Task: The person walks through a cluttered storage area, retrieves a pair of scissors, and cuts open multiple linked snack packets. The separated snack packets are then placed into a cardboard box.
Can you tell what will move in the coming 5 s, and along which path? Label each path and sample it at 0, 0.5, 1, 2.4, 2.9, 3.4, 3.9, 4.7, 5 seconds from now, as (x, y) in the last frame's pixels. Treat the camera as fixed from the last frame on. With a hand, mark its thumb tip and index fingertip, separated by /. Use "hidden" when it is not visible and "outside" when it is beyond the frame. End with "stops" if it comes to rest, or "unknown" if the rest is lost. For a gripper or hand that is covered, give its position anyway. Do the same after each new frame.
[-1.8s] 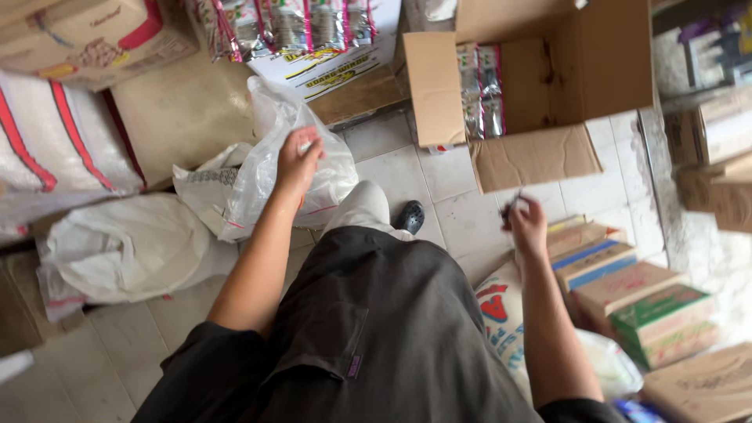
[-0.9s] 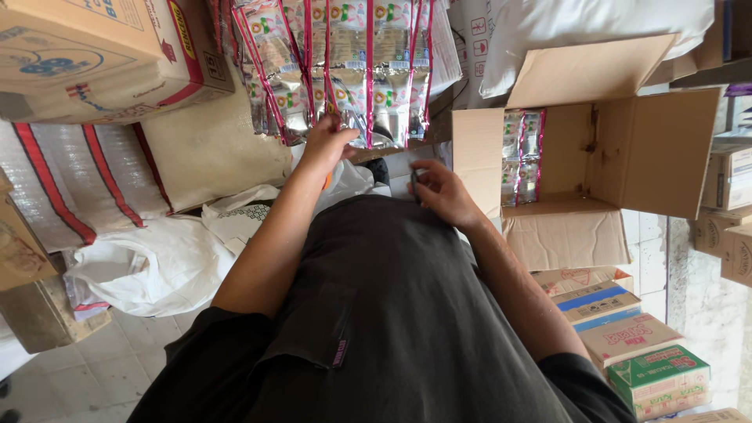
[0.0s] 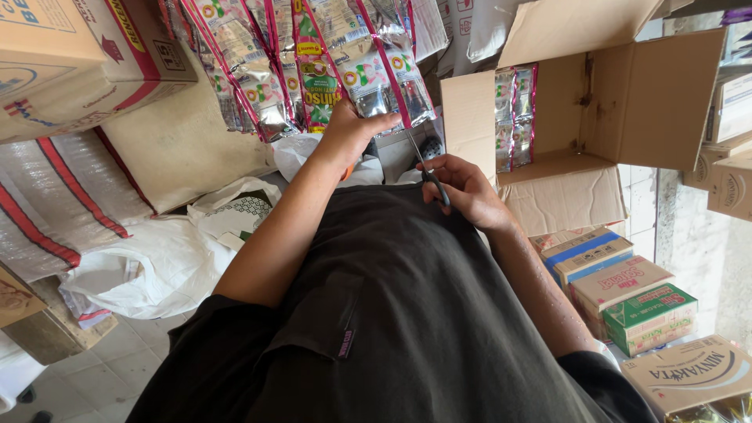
black-handled scissors: (428, 173) (431, 167) (423, 164) (412, 157) (408, 155) (414, 138) (393, 131) stops
left hand: (396, 118)/(396, 97) (396, 117)/(395, 97) (395, 120)/(394, 98) (388, 131)/(385, 114) (385, 131)/(382, 116) (387, 139)/(386, 123) (374, 142)/(369, 110) (379, 150)/(372, 120) (383, 155)/(379, 127)
right hand: (429, 186)/(420, 169) (431, 175)/(423, 162) (424, 169)/(415, 155) (412, 158)/(415, 152) (406, 155)/(417, 157) (411, 140)/(420, 144) (395, 136)/(399, 137) (397, 130)/(396, 132) (387, 130)/(395, 133)

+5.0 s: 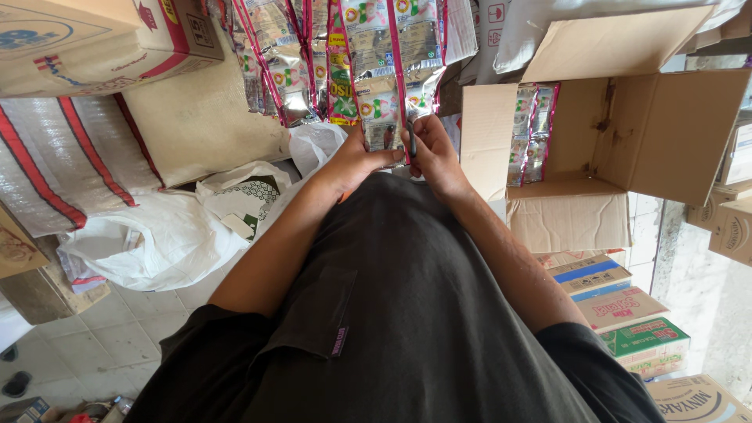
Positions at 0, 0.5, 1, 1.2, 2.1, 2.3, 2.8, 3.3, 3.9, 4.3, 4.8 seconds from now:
black-handled scissors: (410, 133) (413, 132) (412, 124) (413, 122) (413, 111) (413, 111) (412, 108) (416, 100) (446, 84) (444, 77) (460, 101)
left hand: (401, 154)/(400, 126) (401, 156)/(398, 123) (399, 158)/(398, 125) (400, 160)/(398, 125) (400, 166)/(400, 133) (400, 166)/(399, 134) (398, 169)/(401, 131) (398, 173)/(400, 138) (377, 155)/(350, 96) (370, 70)/(363, 68) (363, 64)/(374, 57)
right hand: (408, 130)/(415, 133) (409, 126)/(417, 128) (407, 119)/(416, 122) (409, 116)/(418, 120) (408, 105)/(416, 111) (407, 103)/(416, 109) (405, 99)/(417, 105) (409, 92)/(420, 100) (440, 75)/(457, 59) (435, 70)/(453, 51) (451, 93)/(455, 78)

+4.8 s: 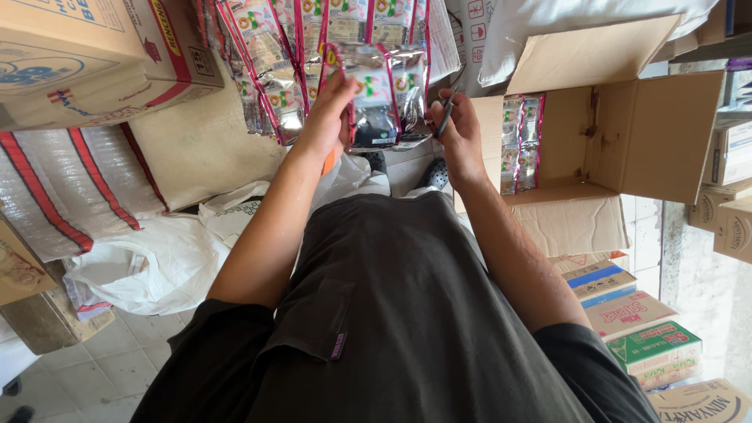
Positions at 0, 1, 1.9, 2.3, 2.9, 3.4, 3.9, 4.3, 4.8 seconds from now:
black-handled scissors: (447, 113) (416, 178) (413, 181) (418, 180) (430, 189) (411, 206) (393, 210) (403, 217) (400, 218)
silver and pink strip of linked packets: (383, 85) (380, 101) (378, 108) (381, 111) (378, 125) (377, 142) (371, 155) (367, 138) (369, 147)
left hand: (353, 83)/(363, 76) (364, 133)/(374, 118) (364, 141)/(376, 128) (372, 147)/(386, 137) (373, 163)/(378, 148) (369, 173)/(384, 170) (369, 195)/(381, 193) (352, 174)/(373, 177) (353, 171)/(372, 174)
right hand: (437, 106)/(441, 92) (410, 187)/(404, 173) (406, 187)/(406, 172) (409, 183)/(416, 169) (428, 199)/(425, 187) (405, 205)/(402, 199) (388, 212)/(387, 199) (398, 223)/(393, 211) (393, 228)/(389, 206)

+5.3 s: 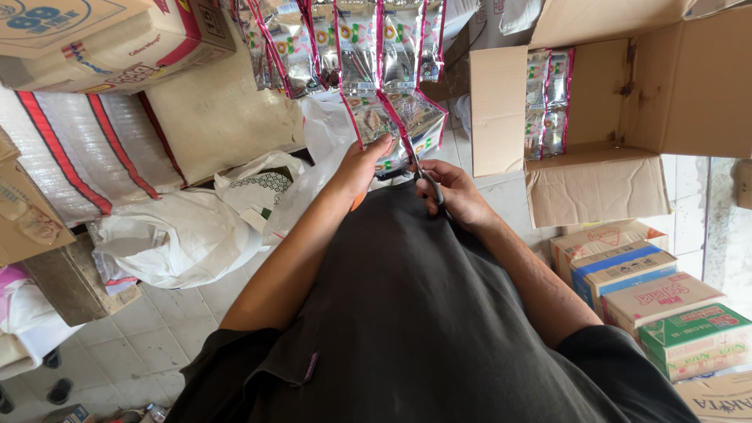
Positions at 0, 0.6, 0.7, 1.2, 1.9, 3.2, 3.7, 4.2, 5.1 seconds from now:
black-handled scissors: (425, 177) (428, 182) (427, 182) (427, 178) (423, 179) (422, 172) (422, 167) (447, 114) (458, 129)
silver and pink strip of linked packets: (385, 99) (387, 103) (387, 103) (390, 103) (389, 93) (389, 97) (388, 96) (386, 82) (391, 74)
left hand: (386, 134)/(397, 134) (384, 134)/(399, 135) (383, 135)/(396, 137) (387, 143)/(403, 139) (388, 119)/(394, 123) (391, 136)/(399, 132) (396, 139)/(405, 139) (385, 147)/(392, 138) (384, 108)/(391, 97)
right hand: (419, 184)/(410, 170) (420, 191)/(415, 175) (422, 190)/(415, 175) (422, 182)/(414, 173) (416, 183)/(410, 173) (412, 170)/(416, 164) (415, 158)/(417, 155) (437, 105)/(434, 103) (441, 136)/(461, 110)

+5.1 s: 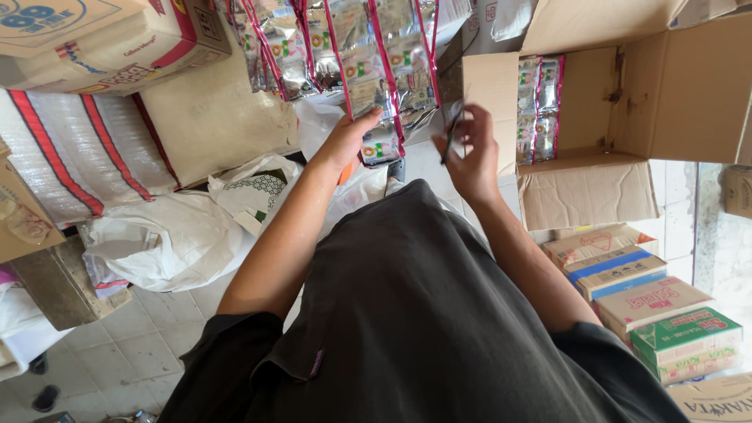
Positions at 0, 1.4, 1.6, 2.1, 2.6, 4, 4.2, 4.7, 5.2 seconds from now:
black-handled scissors: (451, 132) (423, 165) (422, 162) (422, 163) (422, 158) (426, 157) (431, 136) (430, 173) (426, 151)
left hand: (378, 111)/(385, 100) (384, 115)/(395, 107) (383, 114)/(394, 108) (386, 120)/(397, 114) (389, 124)/(399, 120) (391, 121)/(398, 110) (390, 134)/(397, 127) (384, 123)/(390, 112) (385, 128)/(395, 118)
right hand: (434, 138)/(453, 113) (412, 170)/(420, 155) (412, 168)/(421, 155) (411, 164)/(419, 154) (412, 159)/(420, 150) (415, 159)/(422, 145) (421, 142)/(429, 128) (422, 177)/(426, 170) (419, 155)/(421, 146)

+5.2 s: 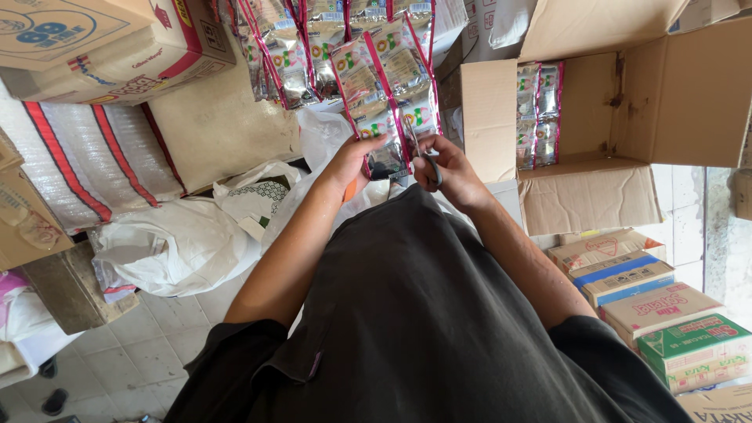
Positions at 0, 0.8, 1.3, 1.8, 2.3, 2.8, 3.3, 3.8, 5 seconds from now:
black-handled scissors: (424, 157) (419, 164) (415, 158) (416, 156) (412, 155) (414, 156) (410, 157) (401, 153) (414, 158)
left hand: (383, 135)/(394, 125) (381, 136)/(391, 128) (383, 133)/(394, 129) (382, 136)/(396, 135) (375, 106)/(386, 103) (386, 118)/(389, 107) (388, 129)/(392, 117) (350, 107)/(372, 102) (375, 125)/(380, 114)
right hand: (417, 162)/(419, 153) (408, 166)/(415, 159) (405, 158)/(412, 147) (405, 159)/(411, 147) (405, 159)/(409, 149) (408, 160)/(410, 149) (403, 158)/(408, 150) (396, 160)/(402, 149) (405, 161)/(409, 147)

